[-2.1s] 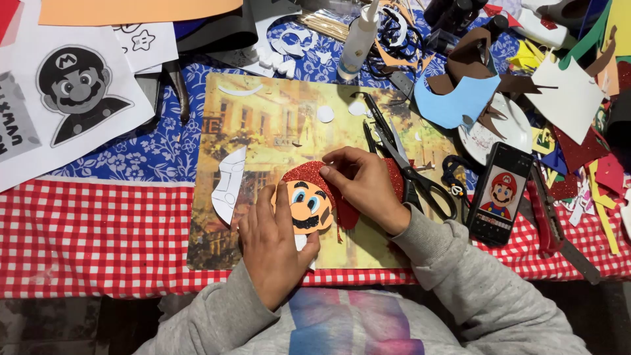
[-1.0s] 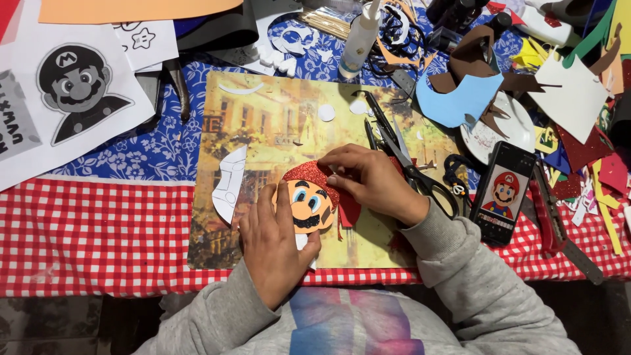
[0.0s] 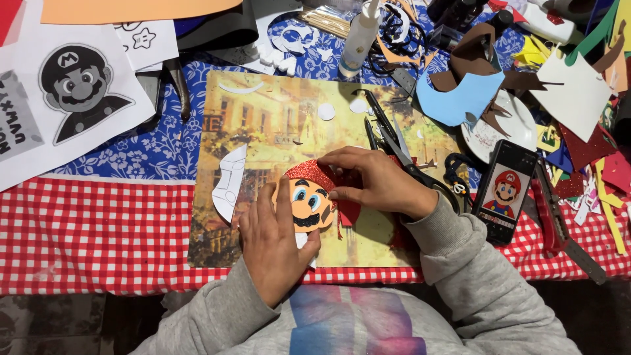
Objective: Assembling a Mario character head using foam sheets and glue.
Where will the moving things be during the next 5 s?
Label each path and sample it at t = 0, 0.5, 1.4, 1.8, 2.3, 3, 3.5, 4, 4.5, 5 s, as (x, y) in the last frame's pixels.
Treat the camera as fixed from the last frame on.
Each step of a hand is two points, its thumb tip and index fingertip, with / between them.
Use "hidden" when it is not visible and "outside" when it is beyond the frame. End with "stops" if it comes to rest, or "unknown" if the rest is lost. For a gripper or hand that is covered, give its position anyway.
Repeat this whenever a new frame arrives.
right hand: (329, 199)/(319, 161) (330, 198)/(319, 160) (326, 191)/(318, 176) (324, 192)/(316, 176) (323, 191)/(315, 175) (326, 191)/(320, 177) (327, 192)/(321, 179) (325, 191)/(319, 176) stops

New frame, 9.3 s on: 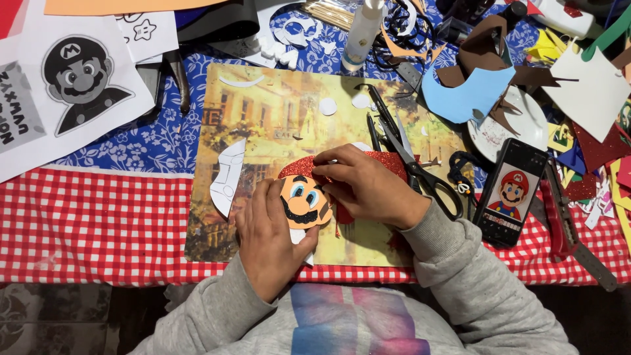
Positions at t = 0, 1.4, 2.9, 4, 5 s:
foam Mario face cutout: (304, 201) (303, 201) (307, 195) (305, 195) (320, 190)
red glitter foam sheet: (355, 175) (352, 175) (350, 178) (354, 167) (383, 177)
left hand: (315, 230)/(279, 178) (314, 229)/(277, 180) (302, 220)/(274, 181) (296, 220)/(263, 165) (285, 208)/(279, 171)
right hand: (323, 193)/(314, 173) (327, 197)/(312, 172) (327, 155)/(330, 139) (331, 157)/(325, 149) (343, 155)/(336, 147)

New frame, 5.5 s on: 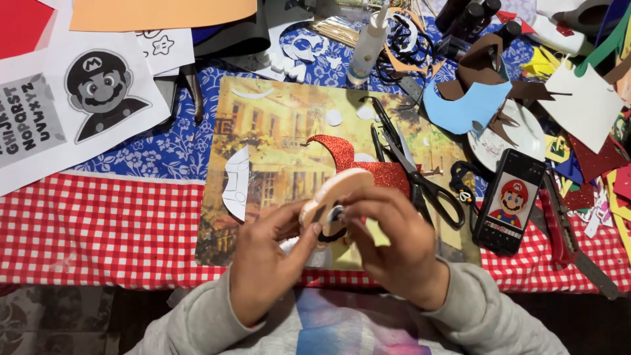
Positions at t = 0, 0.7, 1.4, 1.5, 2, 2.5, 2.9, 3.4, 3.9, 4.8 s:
foam Mario face cutout: (335, 204) (340, 202) (343, 205) (344, 207) (339, 217) (341, 196) (342, 200) (348, 204) (352, 209) (351, 211)
large black-handled scissors: (419, 180) (419, 180) (419, 180) (419, 180) (420, 186) (419, 180) (461, 196) (417, 224) (401, 220) (399, 219)
left hand: (316, 227)/(313, 205) (324, 229)/(325, 203) (322, 226)/(326, 205) (323, 228)/(327, 209) (313, 220)/(315, 201) (316, 188)/(322, 178) (319, 190)/(322, 183) (331, 196)/(328, 187) (338, 200)/(334, 193) (339, 203)/(332, 192)
right hand: (348, 222)/(352, 210) (334, 225)/(337, 206) (334, 231)/(347, 227) (341, 240)/(347, 234) (422, 200)/(433, 179) (426, 210)/(431, 175) (449, 212)/(454, 187) (416, 268)/(424, 219) (404, 250)/(407, 210) (429, 243)/(411, 209)

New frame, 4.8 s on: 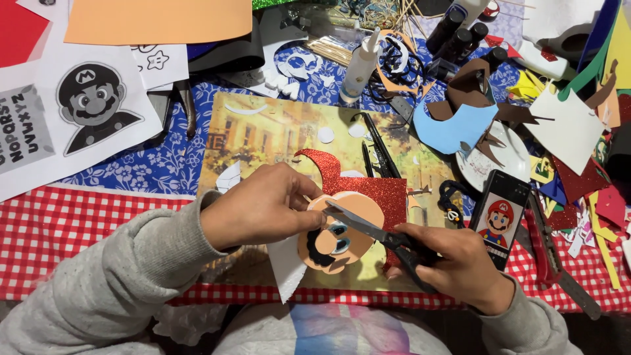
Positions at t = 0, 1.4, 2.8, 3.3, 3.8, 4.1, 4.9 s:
foam Mario face cutout: (339, 231) (336, 228) (324, 205) (309, 198) (303, 215) (210, 172) (305, 232)
red glitter foam sheet: (380, 193) (380, 193) (380, 193) (380, 193) (380, 193) (380, 193) (346, 195)
large black-handled scissors: (386, 239) (435, 240) (390, 177) stops
left hand: (327, 223)/(321, 211) (316, 220)/(315, 211) (295, 219)/(298, 208) (282, 216)/(282, 196) (278, 225)/(275, 198) (179, 195)/(174, 178) (286, 240)/(272, 214)
right hand: (417, 262)/(399, 228) (413, 246)/(427, 213) (359, 215)/(360, 186) (350, 233)/(363, 209) (344, 239)/(352, 215) (354, 223)/(363, 204) (333, 166)/(340, 162)

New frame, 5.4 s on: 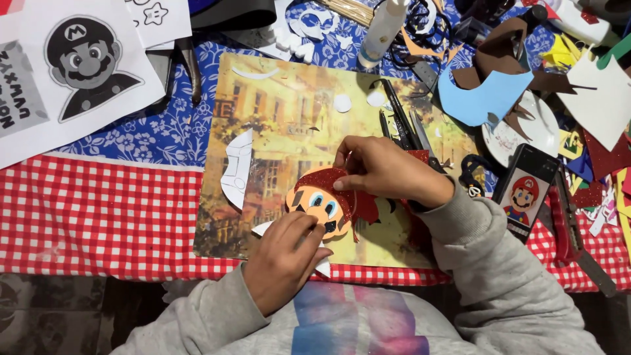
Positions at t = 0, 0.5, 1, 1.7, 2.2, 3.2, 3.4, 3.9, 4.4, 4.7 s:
left hand: (327, 255)/(321, 226) (324, 249)/(321, 217) (323, 247)/(329, 206) (320, 245)/(329, 203) (324, 245)/(326, 199) (323, 246)/(324, 199) (323, 247)/(323, 200) (321, 247)/(322, 199) (320, 246)/(319, 199) (297, 222)/(291, 189)
right hand: (336, 187)/(342, 166) (337, 187)/(343, 168) (337, 184)/(341, 168) (333, 177)/(338, 157) (332, 175)/(332, 165) (337, 174)/(333, 166) (334, 174)/(332, 163) (337, 182)/(331, 169) stops

